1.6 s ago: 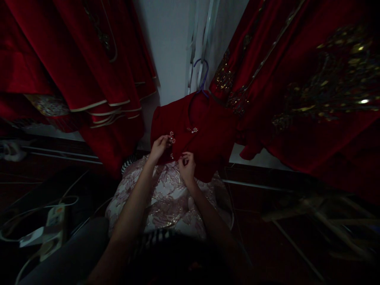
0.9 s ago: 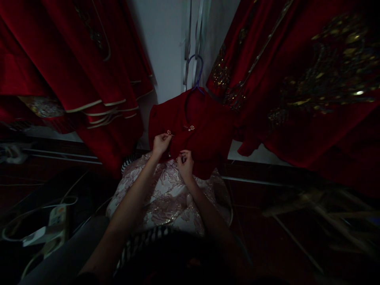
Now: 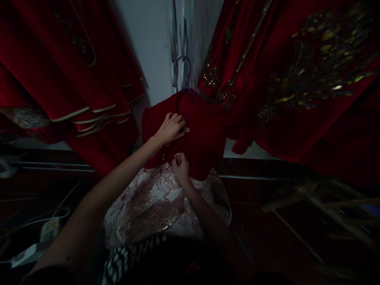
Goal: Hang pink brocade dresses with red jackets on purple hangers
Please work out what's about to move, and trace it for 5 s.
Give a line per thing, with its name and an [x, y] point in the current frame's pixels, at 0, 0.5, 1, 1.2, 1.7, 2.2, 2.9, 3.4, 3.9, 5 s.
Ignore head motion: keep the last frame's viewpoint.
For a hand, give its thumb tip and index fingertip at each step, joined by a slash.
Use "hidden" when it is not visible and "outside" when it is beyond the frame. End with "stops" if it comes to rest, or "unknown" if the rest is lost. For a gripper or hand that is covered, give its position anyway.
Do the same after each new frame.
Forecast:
short red jacket: [190, 136] [188, 135] [189, 136] [188, 133] [186, 134] [185, 135] [179, 116] [179, 117] hidden [141, 161]
pink brocade dress: [163, 202] [163, 202] [163, 202] [163, 202] [163, 202] [163, 202] [163, 202] [163, 202] [165, 192] [175, 187]
left hand: [185, 131]/[185, 128] [182, 131]/[182, 131] [185, 132]/[187, 132] [183, 130]/[186, 131] [184, 129]/[181, 131] [178, 132]/[176, 132] [151, 116]/[147, 106] unknown
right hand: [175, 159]/[174, 157] [175, 159]/[174, 157] [175, 160]/[174, 157] [175, 160]/[174, 157] [175, 159]/[174, 157] [175, 157]/[175, 156] [199, 113]/[204, 114] [217, 108]/[219, 118] [219, 113]/[220, 118] [240, 120]/[236, 122]

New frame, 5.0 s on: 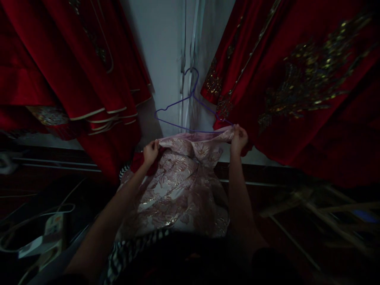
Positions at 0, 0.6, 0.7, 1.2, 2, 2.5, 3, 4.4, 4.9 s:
short red jacket: [139, 162] [139, 162] [139, 162] [139, 162] [139, 162] [139, 162] [139, 162] [139, 162] [147, 152]
left hand: [158, 139]/[159, 141] [201, 141]/[199, 140] [200, 145]/[198, 143] [198, 143]/[197, 144] [202, 141]/[201, 142] [158, 124]/[157, 124] [146, 123]/[147, 124] [154, 137]/[153, 136] [143, 139]/[146, 143]
right hand: [240, 125]/[235, 127] [228, 138]/[226, 139] [229, 138]/[227, 139] [243, 131]/[239, 133] [217, 116]/[216, 119] [219, 117]/[219, 120] [223, 115]/[224, 117] [220, 116]/[221, 120] [220, 115]/[221, 120]

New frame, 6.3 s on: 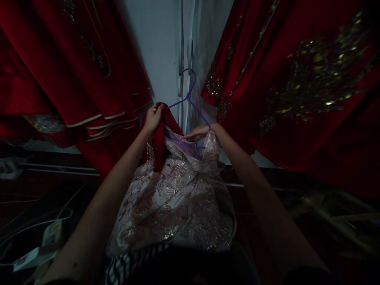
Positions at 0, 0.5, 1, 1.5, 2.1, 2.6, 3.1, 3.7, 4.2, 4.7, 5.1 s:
short red jacket: [161, 135] [162, 141] [159, 139] [158, 135] [170, 129] [186, 126] [189, 128] [191, 127] [191, 126] [192, 125] [185, 129]
pink brocade dress: [180, 194] [178, 194] [179, 192] [177, 192] [177, 193] [180, 190] [181, 192] [183, 190] [183, 190] [183, 193] [174, 200]
left hand: [163, 104]/[162, 111] [165, 113]/[164, 120] [165, 109]/[163, 116] [164, 108]/[162, 115] [164, 109]/[163, 116] [168, 110]/[168, 116] [170, 114]/[169, 117] [170, 115]/[170, 118] [169, 114]/[170, 118] [173, 115]/[173, 117] [184, 137]/[184, 134]
right hand: [185, 137]/[185, 141] [190, 135]/[189, 137] [185, 139]/[185, 142] [182, 132]/[175, 135] [184, 132]/[185, 129] [230, 117]/[228, 113] [236, 133]/[236, 123] [223, 117]/[224, 125] [223, 117]/[227, 115] unknown

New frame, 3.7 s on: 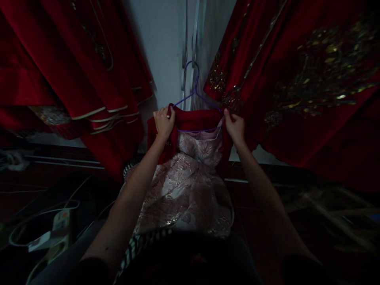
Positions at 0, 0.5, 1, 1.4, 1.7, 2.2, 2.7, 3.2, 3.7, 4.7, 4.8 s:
short red jacket: [194, 120] [194, 120] [195, 118] [188, 122] [187, 127] stops
pink brocade dress: [185, 182] [184, 182] [185, 184] [176, 191] stops
left hand: [172, 108]/[172, 112] [172, 107]/[173, 112] [175, 108]/[175, 111] [186, 131]/[187, 128] [184, 137]/[184, 132] [179, 137]/[179, 133] [182, 135]/[178, 133] [184, 136]/[184, 133] [183, 136]/[181, 134] [185, 137]/[185, 135] [185, 137]/[186, 135]
right hand: [226, 111]/[226, 120] [226, 112]/[230, 110] unknown

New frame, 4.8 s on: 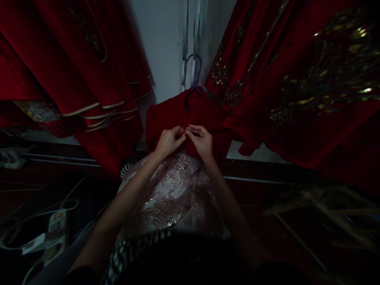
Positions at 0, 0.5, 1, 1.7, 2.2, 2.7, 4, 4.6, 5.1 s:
right hand: [188, 132]/[190, 127] [188, 129]/[188, 125] [191, 131]/[192, 125] [192, 132]/[192, 127] [197, 133]/[198, 128] [197, 133]/[198, 128] [191, 129]/[191, 125] stops

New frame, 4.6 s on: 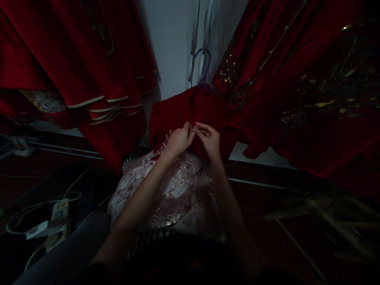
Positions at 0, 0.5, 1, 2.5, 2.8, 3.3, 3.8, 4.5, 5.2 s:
left hand: [194, 131]/[193, 130] [195, 133]/[194, 131] [197, 134]/[197, 131] [189, 152]/[186, 153] [191, 151]/[192, 153] [190, 153]/[190, 139] [191, 153]/[190, 141] [182, 148]/[178, 136] [177, 137]/[173, 134]
right hand: [195, 130]/[196, 123] [196, 131]/[197, 124] [196, 129]/[198, 124] [203, 153]/[201, 151] [190, 160]/[195, 150] [196, 160]/[200, 152] [201, 160]/[204, 153] [200, 160]/[203, 154] [183, 133]/[188, 131]

